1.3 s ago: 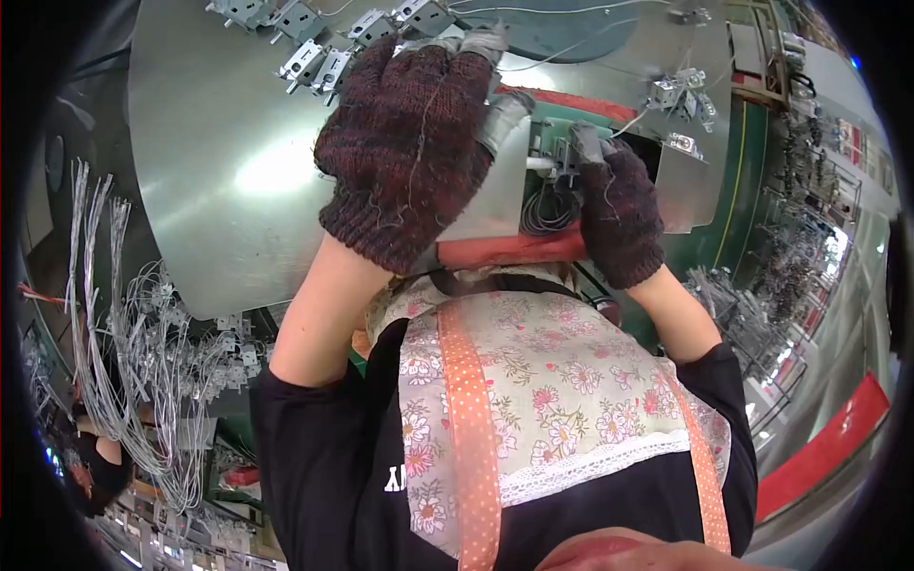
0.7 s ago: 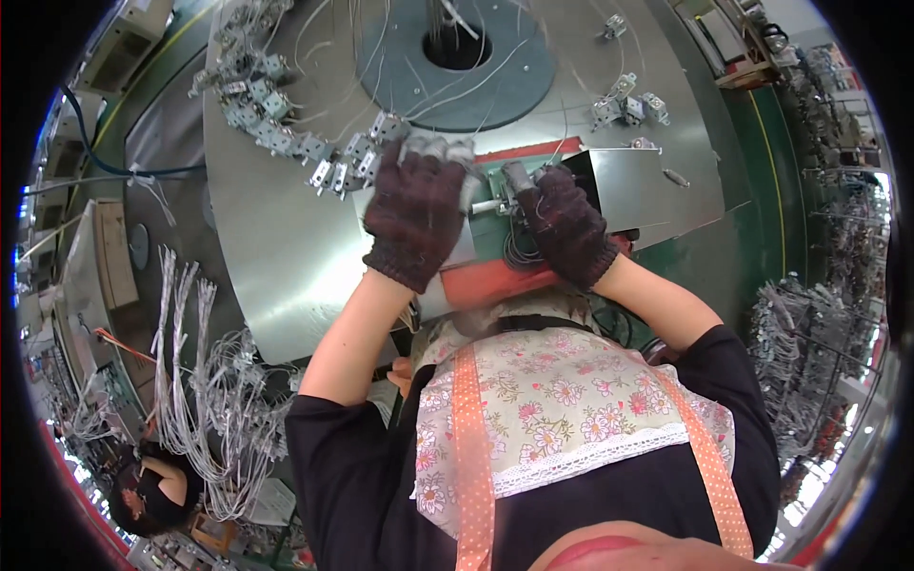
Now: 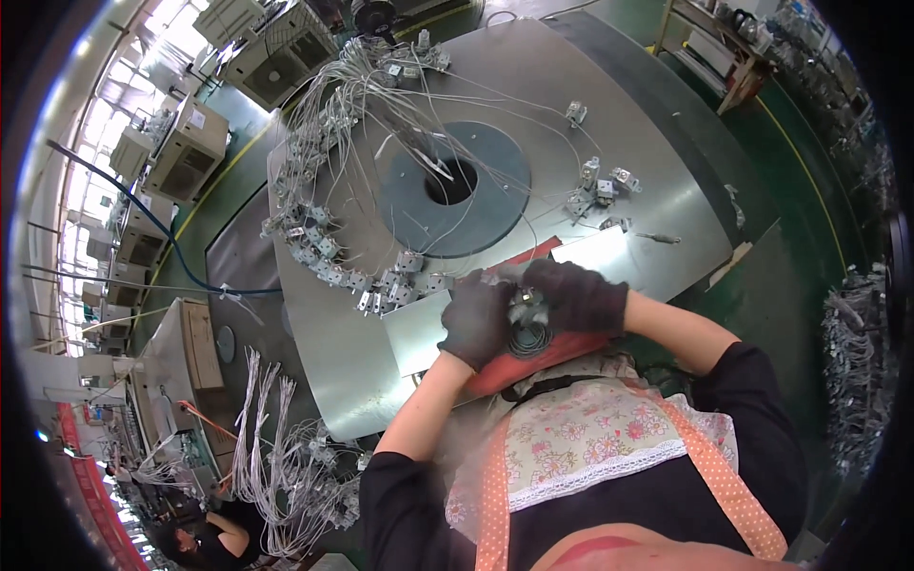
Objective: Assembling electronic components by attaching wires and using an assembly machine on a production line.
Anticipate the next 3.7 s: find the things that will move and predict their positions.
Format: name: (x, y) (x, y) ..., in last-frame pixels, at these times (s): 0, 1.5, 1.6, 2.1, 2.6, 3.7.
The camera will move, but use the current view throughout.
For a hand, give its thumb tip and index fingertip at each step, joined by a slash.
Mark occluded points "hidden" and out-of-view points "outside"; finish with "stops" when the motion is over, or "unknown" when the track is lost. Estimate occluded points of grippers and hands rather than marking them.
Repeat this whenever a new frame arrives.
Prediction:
left hand: (509, 309)/(511, 290) (549, 305)/(527, 271) (548, 309)/(526, 271) (552, 310)/(521, 274) (545, 296)/(523, 269) (570, 297)/(522, 240)
right hand: (532, 318)/(503, 273) (581, 304)/(559, 287) (580, 310)/(556, 291) (585, 323)/(554, 293) (576, 336)/(561, 298) (553, 312)/(531, 269)

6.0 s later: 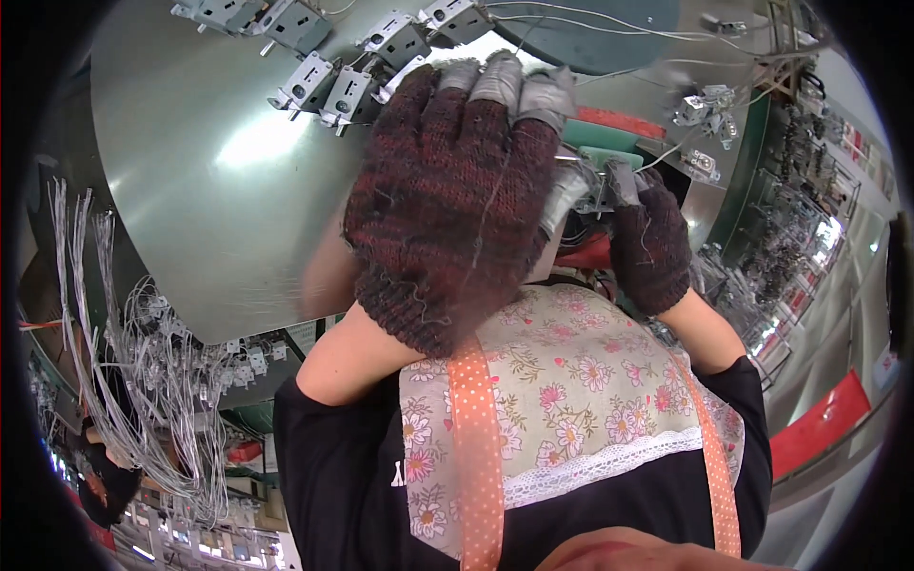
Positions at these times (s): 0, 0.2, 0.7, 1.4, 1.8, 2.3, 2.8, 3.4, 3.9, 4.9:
metal thermostat with capillary wire: (603, 186) (603, 196) (594, 181) (519, 128) (500, 112) (516, 120) (554, 134) (602, 158) stops
left hand: (548, 166)/(547, 83) (553, 184)/(554, 97) (544, 166)/(545, 84) (456, 81)/(432, 45) (436, 66)/(417, 38) (450, 81)/(435, 47) (514, 107)/(497, 59) (542, 143)/(530, 73) (529, 157)/(520, 82) (543, 153)/(539, 77)
right hand: (610, 221)/(608, 167) (608, 233)/(617, 170) (601, 225)/(614, 159) (538, 141)/(537, 125) (514, 140)/(511, 117) (530, 144)/(530, 125) (567, 161)/(564, 141) (618, 186)/(605, 156) (624, 218)/(613, 172) (626, 187)/(616, 158)

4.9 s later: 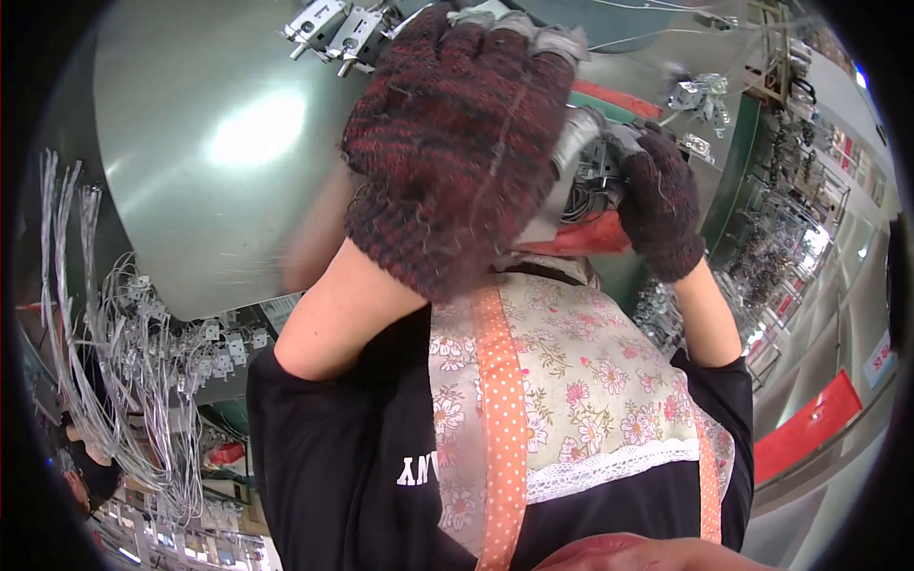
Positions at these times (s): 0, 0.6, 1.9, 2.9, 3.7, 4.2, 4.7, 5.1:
metal thermostat with capillary wire: (606, 151) (630, 211) (580, 165) (606, 175) (603, 180) (602, 185) (595, 183) (611, 174)
left hand: (556, 133)/(558, 54) (643, 269)/(649, 146) (607, 179)/(605, 100) (596, 180)/(616, 110) (586, 179)/(602, 109) (581, 181)/(600, 112) (577, 176)/(590, 116) (576, 175)/(603, 123)
right hand: (628, 179)/(620, 148) (598, 226)/(643, 177) (666, 245)/(689, 200) (617, 245)/(656, 218) (618, 236)/(658, 218) (620, 232)/(660, 214) (614, 230)/(654, 205) (636, 233)/(674, 207)

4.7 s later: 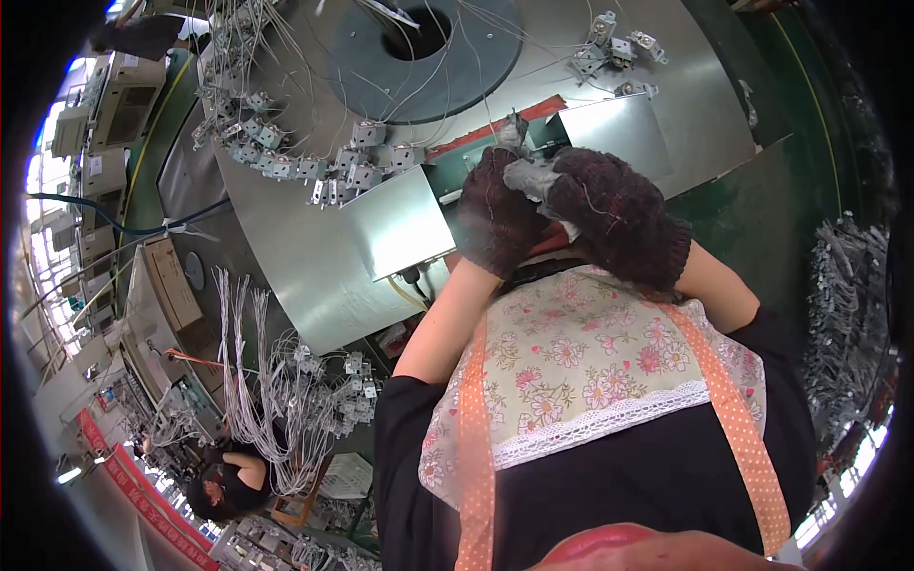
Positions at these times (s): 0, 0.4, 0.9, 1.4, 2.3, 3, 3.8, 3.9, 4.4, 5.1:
metal thermostat with capillary wire: (534, 191) (528, 177) (534, 177) (543, 201) (655, 238) (662, 231) (642, 240) (638, 242) (641, 238) (646, 237)
left hand: (550, 194)/(526, 143) (545, 193)/(521, 143) (569, 186)/(523, 131) (594, 231)/(528, 135) (626, 258)/(576, 190) (637, 259)/(591, 187) (618, 244)/(543, 157) (616, 247)/(544, 160) (620, 261)/(574, 180) (618, 255)/(575, 183)
right hand: (563, 219)/(535, 178) (564, 210)/(540, 167) (592, 190)/(566, 136) (594, 223)/(542, 161) unknown

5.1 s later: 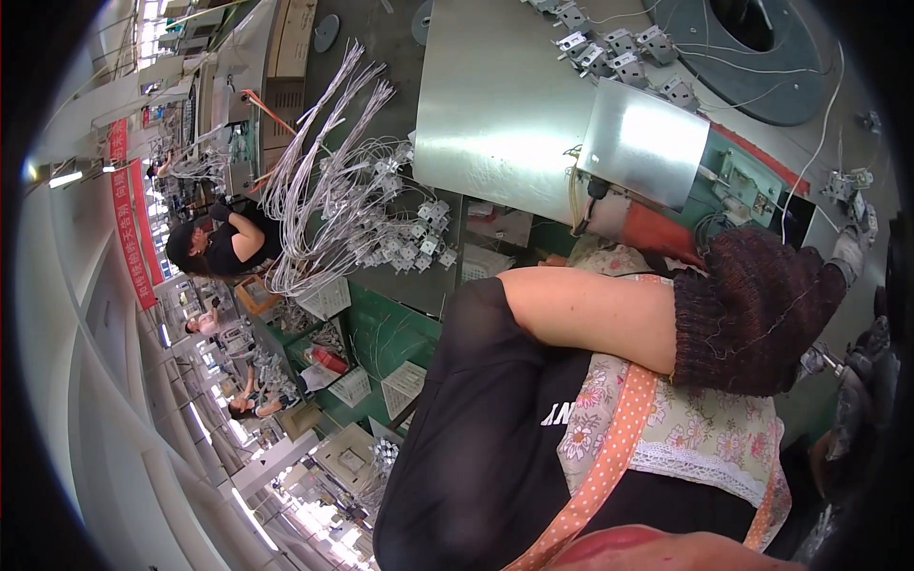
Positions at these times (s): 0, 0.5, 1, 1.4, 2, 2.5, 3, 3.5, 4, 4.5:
metal thermostat with capillary wire: (811, 361) (780, 283) (769, 275) (747, 257) (740, 265) (730, 227) (755, 246) (762, 252) stops
left hand: (784, 350)/(808, 274) (766, 318)/(793, 251) (756, 295)/(783, 236) (762, 284)/(786, 179) (760, 289)/(774, 223) (746, 251)/(743, 184) (757, 273)/(769, 167) (761, 305)/(780, 186) (741, 298)/(781, 192) (740, 293)/(775, 206)
right hand: (710, 261)/(705, 165) (794, 336)/(821, 250) (801, 320)/(830, 247) (815, 271)/(844, 171) (799, 226)/(779, 149) (823, 237)/(845, 158) (781, 293)/(827, 234) (767, 313)/(824, 259) (780, 308)/(806, 249) (777, 316)/(817, 251)

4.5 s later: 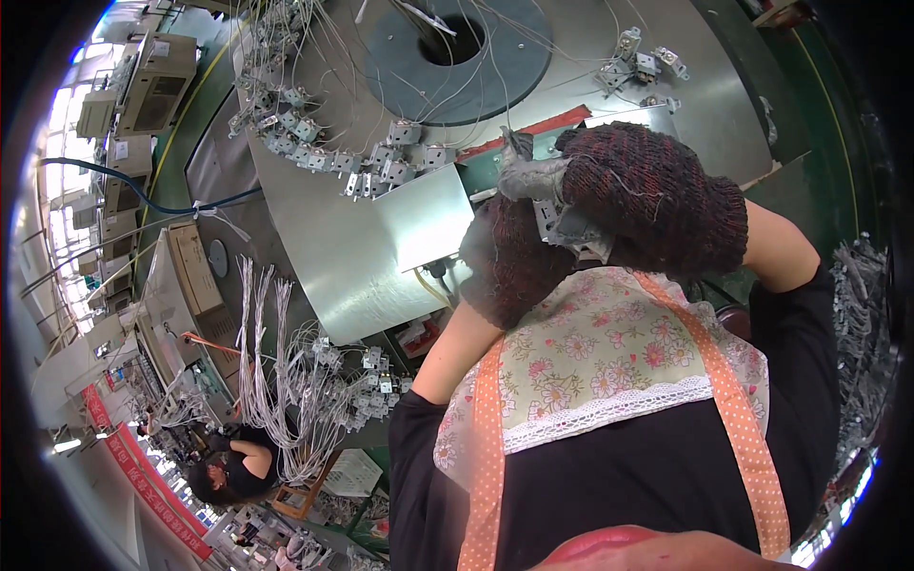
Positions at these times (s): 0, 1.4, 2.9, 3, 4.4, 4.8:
metal thermostat with capillary wire: (548, 217) (680, 74) hidden hidden hidden hidden
metal thermostat with capillary wire: hidden hidden (579, 78) (589, 76) (578, 178) (567, 190)
bunch of wired metal thermostats: (286, 126) (286, 126) (265, 47) (269, 43) (272, 93) (272, 93)
left hand: (589, 245)/(545, 165) (525, 162)/(493, 104) (344, 84)/(355, 66) (349, 85)/(358, 70) (416, 153)/(407, 150) (415, 155)/(407, 153)
right hand: (593, 242)/(538, 181) (680, 73)/(674, 40) (617, 99)/(595, 81) (622, 97)/(600, 78) (585, 188)/(551, 137) (599, 216)/(546, 141)

